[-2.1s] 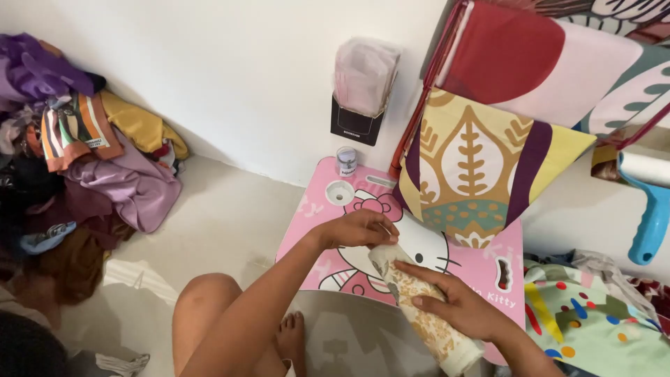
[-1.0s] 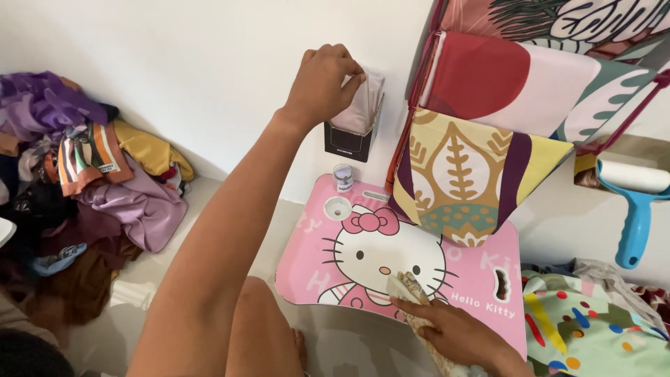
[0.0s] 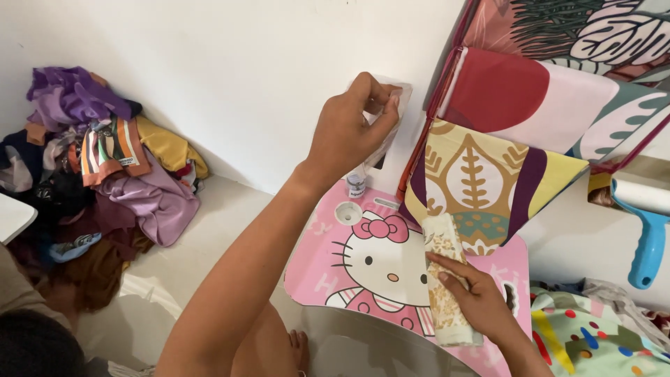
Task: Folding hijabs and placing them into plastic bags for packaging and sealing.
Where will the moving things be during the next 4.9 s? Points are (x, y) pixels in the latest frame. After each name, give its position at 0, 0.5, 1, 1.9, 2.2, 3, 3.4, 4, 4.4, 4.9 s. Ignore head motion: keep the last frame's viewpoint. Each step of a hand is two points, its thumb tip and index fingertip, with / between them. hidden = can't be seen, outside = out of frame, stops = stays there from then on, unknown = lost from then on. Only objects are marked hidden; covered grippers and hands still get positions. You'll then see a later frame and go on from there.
cream and gold patterned hijab: (448, 281) (453, 269) (431, 275) (481, 270) (492, 270) (483, 267) (481, 268) (482, 268) (480, 268) (467, 273)
clear plastic bag: (379, 134) (401, 188) (410, 266) (403, 253) (404, 254) (405, 257) (396, 249) (395, 246) (395, 242) (392, 236)
left hand: (395, 105)/(377, 110) (428, 235)/(422, 230) (423, 269)/(416, 262) (364, 231)/(359, 226) (341, 252)/(341, 232) (347, 247)/(359, 238) (346, 245)/(347, 235) (344, 236)/(347, 240) (342, 231)/(344, 232) (354, 217)/(353, 219)
right hand: (442, 274)/(429, 254) (453, 263)/(442, 246) (421, 282)/(424, 263) (475, 268)/(476, 265) (486, 266)/(491, 261) (478, 265)/(482, 260) (476, 266)/(480, 261) (474, 266)/(479, 261) (475, 264)/(479, 260) (463, 268)/(465, 272)

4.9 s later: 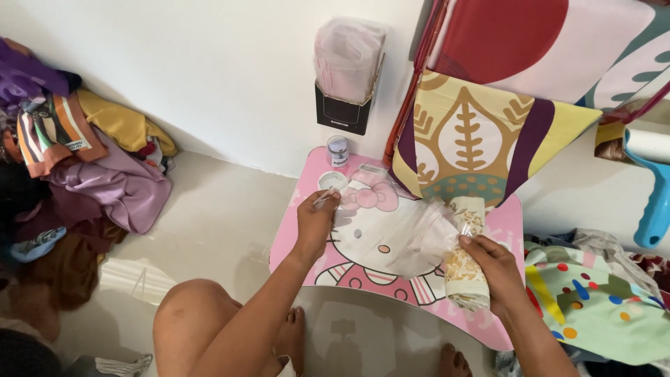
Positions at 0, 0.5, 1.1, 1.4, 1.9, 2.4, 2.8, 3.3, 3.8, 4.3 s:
cream and gold patterned hijab: (466, 251) (478, 265) (423, 256) (425, 258) (438, 266) stops
clear plastic bag: (382, 212) (375, 214) (373, 209) (380, 213) (405, 246) (403, 238) (412, 243) (416, 232) (393, 158) (362, 54)
clear plastic bag: hidden (432, 275) (413, 287) stops
clear plastic bag: (431, 237) (433, 283) hidden hidden hidden hidden hidden hidden hidden hidden
left hand: (338, 194)/(337, 195) (337, 197)/(336, 196) (342, 197)/(339, 189) (350, 196)/(348, 191) (386, 224)/(387, 220) (379, 222)/(376, 212) (370, 219)/(378, 219) (394, 236)/(393, 230) (369, 176)/(365, 164) (353, 122)/(349, 98)
right hand: (459, 241)/(462, 244) (462, 263)/(465, 258) (432, 275)/(406, 255) (414, 274)/(411, 258) (434, 239)/(430, 222) (444, 238)/(443, 233) (445, 230)/(441, 222) (479, 222)/(451, 208) (398, 165)/(399, 171) (374, 59)/(369, 55)

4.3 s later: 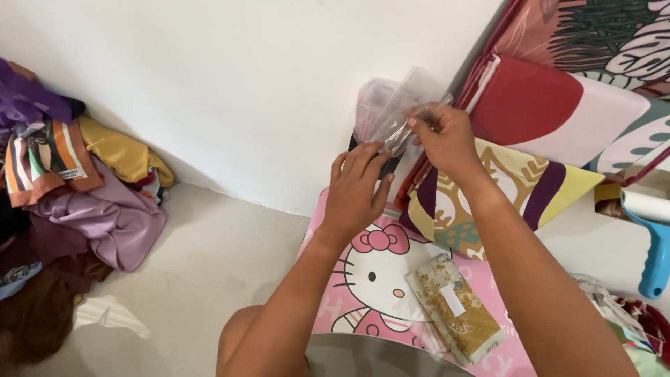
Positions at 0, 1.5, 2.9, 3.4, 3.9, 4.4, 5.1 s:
cream and gold patterned hijab: (455, 308) (455, 308) (455, 308) (455, 308) (465, 304) (487, 297) (472, 288)
clear plastic bag: (403, 115) (382, 116) hidden hidden hidden hidden hidden
clear plastic bag: (429, 330) (429, 330) (429, 330) (429, 330) (429, 330) (425, 302) (437, 316)
left hand: (391, 175)/(390, 153) (390, 171)/(384, 155) (418, 341)/(413, 331) (418, 341)/(413, 330) (421, 338)/(414, 330) (408, 318)/(398, 309) (467, 296)/(416, 264)
right hand: (411, 120)/(406, 116) (390, 127)/(388, 103) (427, 322)/(442, 297) (428, 317)/(439, 303) (441, 316)/(442, 298) (484, 290)/(474, 281) (459, 298)/(453, 278)

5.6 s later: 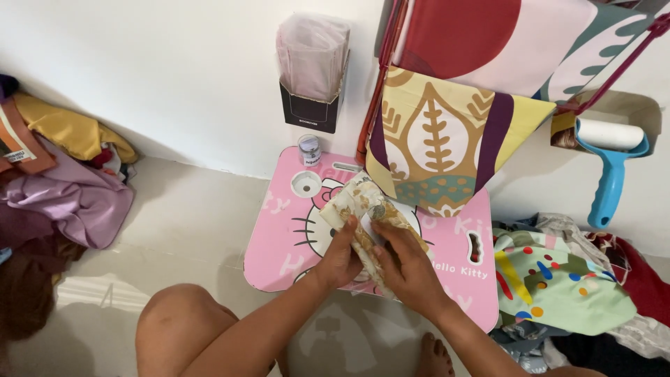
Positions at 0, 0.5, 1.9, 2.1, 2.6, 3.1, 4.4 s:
cream and gold patterned hijab: (372, 230) (372, 237) (364, 241) (359, 246) (367, 256) (386, 249) (412, 251)
clear plastic bag: hidden hidden hidden (388, 233) (388, 233) (388, 233) (364, 243)
left hand: (354, 215)/(380, 213) (361, 214)/(387, 214) (360, 204)/(370, 217) (353, 200)/(371, 226) (364, 209)/(360, 220) (365, 221)/(353, 212) (347, 239)/(332, 223)
right hand: (377, 249)/(373, 224) (384, 236)/(381, 221) (366, 236)/(374, 220) (352, 262)/(363, 220) (378, 263)/(366, 224) (388, 260)/(380, 228) (410, 260)/(396, 242)

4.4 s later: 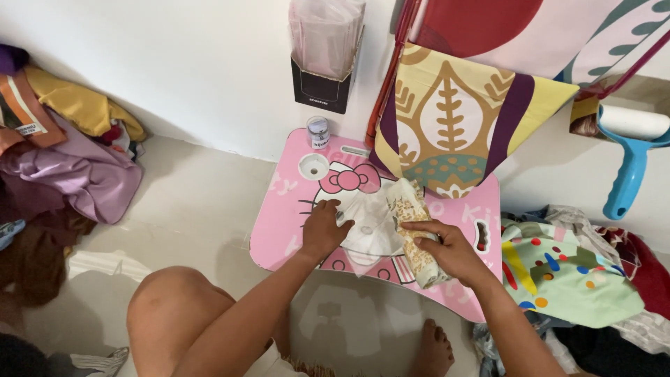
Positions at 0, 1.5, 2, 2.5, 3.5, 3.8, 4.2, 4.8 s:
cream and gold patterned hijab: (417, 232) (399, 248) (403, 247) (422, 226) (398, 249) stops
clear plastic bag: (368, 225) (340, 186) (334, 193) (339, 185) (397, 197) (389, 205) (366, 159) (346, 48)
left hand: (351, 221)/(337, 205) (310, 187)/(313, 178) (308, 197)/(294, 181) (312, 186)/(312, 181) (381, 208)/(375, 203) (386, 194)/(374, 187) (342, 137)/(340, 144) (330, 87)/(323, 71)
right hand: (414, 243)/(401, 225) (407, 264)/(392, 258) (409, 261)/(392, 255) (425, 246)/(409, 235) (409, 205)/(415, 185) (404, 199)/(398, 182) (398, 177)/(398, 165) (370, 21)/(352, 9)

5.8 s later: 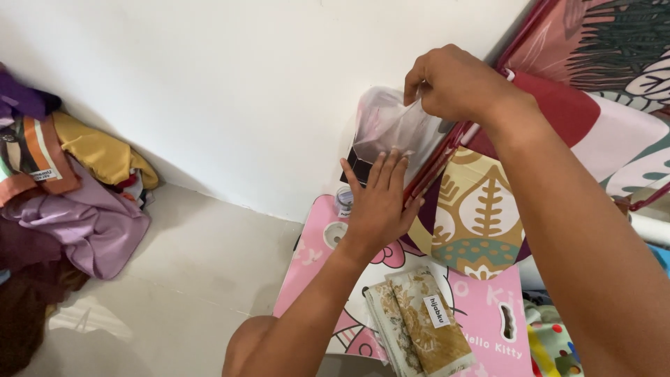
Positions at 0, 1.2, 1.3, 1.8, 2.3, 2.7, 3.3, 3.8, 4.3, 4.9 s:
cream and gold patterned hijab: (421, 323) (421, 323) (421, 323) (420, 324) (412, 316) (412, 316) (411, 317) (435, 308) (432, 317) (439, 317)
clear plastic bag: (398, 131) (380, 131) (378, 131) (377, 129) hidden hidden hidden hidden hidden hidden
left hand: (420, 194)/(405, 159) (408, 189)/(389, 163) (407, 189)/(389, 166) (391, 318)/(376, 302) (369, 308)/(378, 300) (367, 316)/(384, 306) (374, 315)/(387, 309) (372, 315)/(389, 307) stops
right hand: (433, 92)/(408, 105) (402, 120)/(373, 87) (398, 139)/(372, 83) (443, 288)/(449, 274) (407, 344)/(417, 320) (418, 351)/(421, 324) (428, 347)/(421, 315) (498, 307)/(485, 285) (498, 304)/(496, 288) outside/(411, 345)

